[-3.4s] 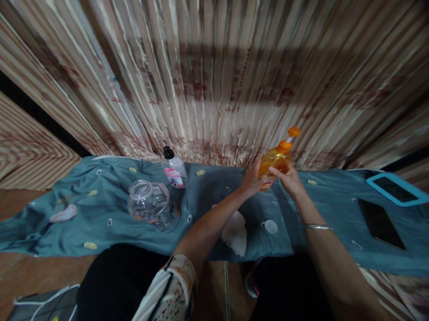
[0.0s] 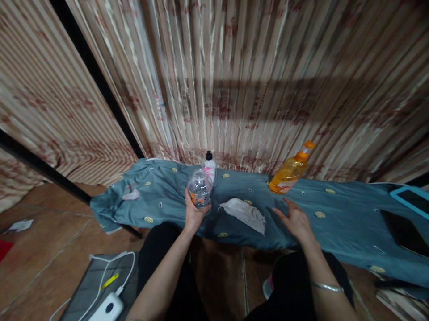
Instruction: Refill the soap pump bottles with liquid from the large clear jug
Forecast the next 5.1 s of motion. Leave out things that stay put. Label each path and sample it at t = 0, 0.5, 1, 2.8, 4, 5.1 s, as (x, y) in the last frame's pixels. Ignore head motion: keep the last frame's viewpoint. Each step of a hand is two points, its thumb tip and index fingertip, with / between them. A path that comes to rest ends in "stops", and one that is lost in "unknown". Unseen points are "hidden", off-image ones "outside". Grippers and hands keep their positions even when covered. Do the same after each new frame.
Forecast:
small clear bottle with pink label: (210, 170) (210, 170) (227, 173) (244, 193) (247, 205) (247, 204)
black bottle cap: (209, 155) (209, 155) (234, 156) (250, 176) stops
right hand: (272, 206)/(275, 199) (209, 166)/(212, 159) (227, 166)/(229, 162) (245, 189)/(241, 181) (250, 192)/(249, 184) (248, 193)/(250, 184)

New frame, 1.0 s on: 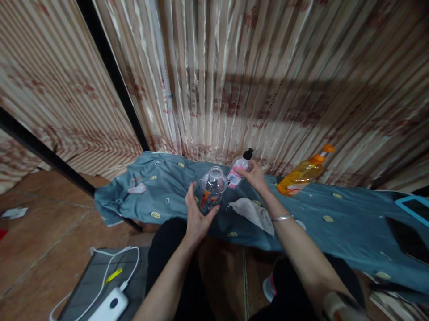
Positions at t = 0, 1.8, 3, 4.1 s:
small clear bottle with pink label: (239, 172) (261, 194) (258, 205) (258, 205)
black bottle cap: (248, 154) (271, 179) stops
right hand: (238, 165)/(240, 160) (261, 190)/(257, 181) (267, 192)/(265, 184) (264, 194)/(266, 184)

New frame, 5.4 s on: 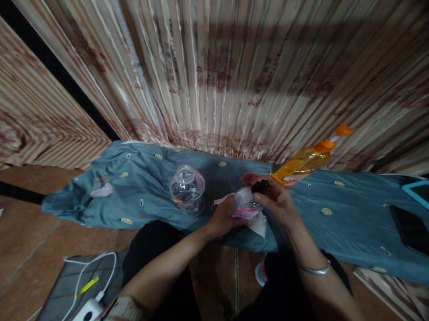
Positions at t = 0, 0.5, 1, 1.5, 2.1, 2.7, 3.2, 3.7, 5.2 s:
small clear bottle with pink label: (247, 204) (246, 204) (246, 204) (247, 203) (248, 200) (249, 200) (249, 202) (250, 207) (262, 202)
black bottle cap: (260, 187) (260, 187) (260, 188) (274, 181) (296, 205) (285, 210) stops
right hand: (252, 197)/(254, 186) (254, 196)/(252, 184) (256, 196)/(252, 180) (270, 190)/(267, 177) (293, 203)/(293, 198) (278, 207)/(283, 200) (268, 219)/(275, 205) (244, 214)/(245, 206) (251, 211)/(255, 205)

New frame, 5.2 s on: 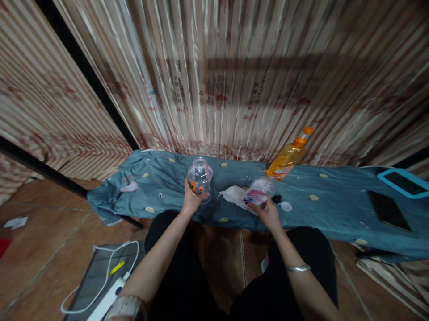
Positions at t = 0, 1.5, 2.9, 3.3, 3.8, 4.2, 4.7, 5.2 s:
large clear jug with orange label: (200, 179) (211, 181) (210, 176) (212, 177) (217, 178) (216, 176) (220, 179) (219, 181)
small clear bottle with pink label: (259, 192) (255, 186) (255, 186) (255, 187) (258, 183) (250, 186) (255, 181) (256, 179)
left hand: (210, 194)/(193, 178) (218, 201)/(208, 188) (188, 183)/(200, 182) (191, 185)/(202, 183) (198, 187)/(203, 185) (198, 188)/(201, 184) (202, 189)/(201, 184) (201, 189)/(199, 184)
right hand: (251, 200)/(254, 196) (232, 212)/(245, 190) (270, 193)/(279, 178) (250, 188)/(249, 183) (251, 189)/(253, 184) (245, 193)/(247, 187) (249, 190)/(252, 182) (250, 190)/(254, 180)

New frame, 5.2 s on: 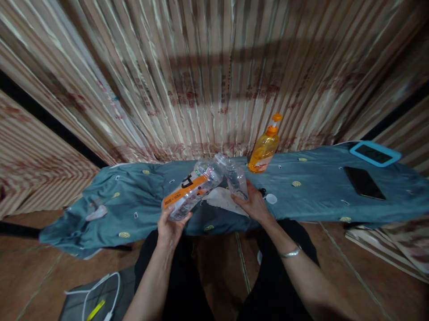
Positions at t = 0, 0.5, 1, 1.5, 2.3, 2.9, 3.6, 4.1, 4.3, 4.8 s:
large clear jug with orange label: (194, 190) (189, 190) (191, 190) (195, 189) (221, 192) (357, 227) (274, 219) (289, 207) (282, 206) (290, 204)
left hand: (175, 204)/(174, 196) (171, 206)/(168, 197) (172, 207)/(164, 193) (175, 204)/(177, 197) (193, 203)/(211, 199) (251, 225)/(249, 205) (302, 256)/(273, 208) (245, 200)/(220, 167) (243, 198)/(227, 172) (243, 200)/(232, 176)
right hand: (232, 192)/(235, 180) (232, 192)/(235, 180) (229, 193)/(231, 183) (228, 194)/(230, 187) (225, 251)/(244, 210) (259, 251)/(264, 238) (301, 252)/(285, 240) (318, 222)/(298, 216) (311, 219)/(293, 216) (318, 216)/(305, 212)

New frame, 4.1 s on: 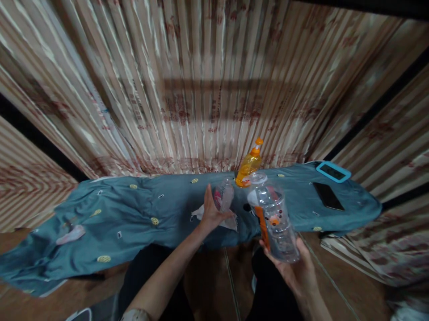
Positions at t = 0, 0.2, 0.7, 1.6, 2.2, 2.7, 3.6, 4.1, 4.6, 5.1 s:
large clear jug with orange label: (273, 220) (267, 219) (274, 217) (285, 223) (297, 231) stops
small clear bottle with pink label: (225, 196) (226, 197) (229, 197) (231, 202) stops
left hand: (235, 215)/(211, 183) (233, 213)/(217, 187) (232, 215)/(222, 191) stops
right hand: (296, 233)/(280, 228) (291, 230)/(276, 228) (296, 227)/(286, 224) (311, 230)/(302, 225) (326, 249)/(318, 238) (334, 249)/(323, 235) (331, 255)/(322, 241) (327, 253)/(323, 233) (324, 253)/(322, 231) (323, 253)/(324, 230)

